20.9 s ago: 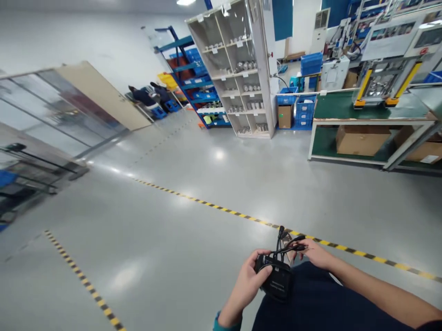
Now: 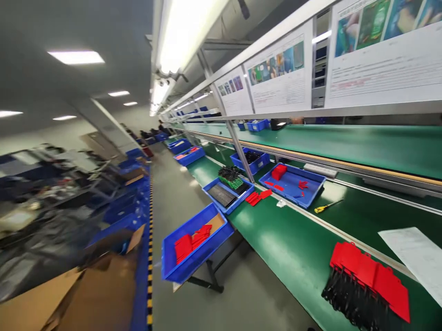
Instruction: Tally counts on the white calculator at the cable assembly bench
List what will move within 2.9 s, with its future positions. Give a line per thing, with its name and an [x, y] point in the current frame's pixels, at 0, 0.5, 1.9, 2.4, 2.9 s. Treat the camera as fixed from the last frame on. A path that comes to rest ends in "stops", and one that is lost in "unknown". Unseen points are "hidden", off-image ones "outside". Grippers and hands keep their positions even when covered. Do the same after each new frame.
white calculator: hidden outside [164, 325] [168, 319] [155, 319]

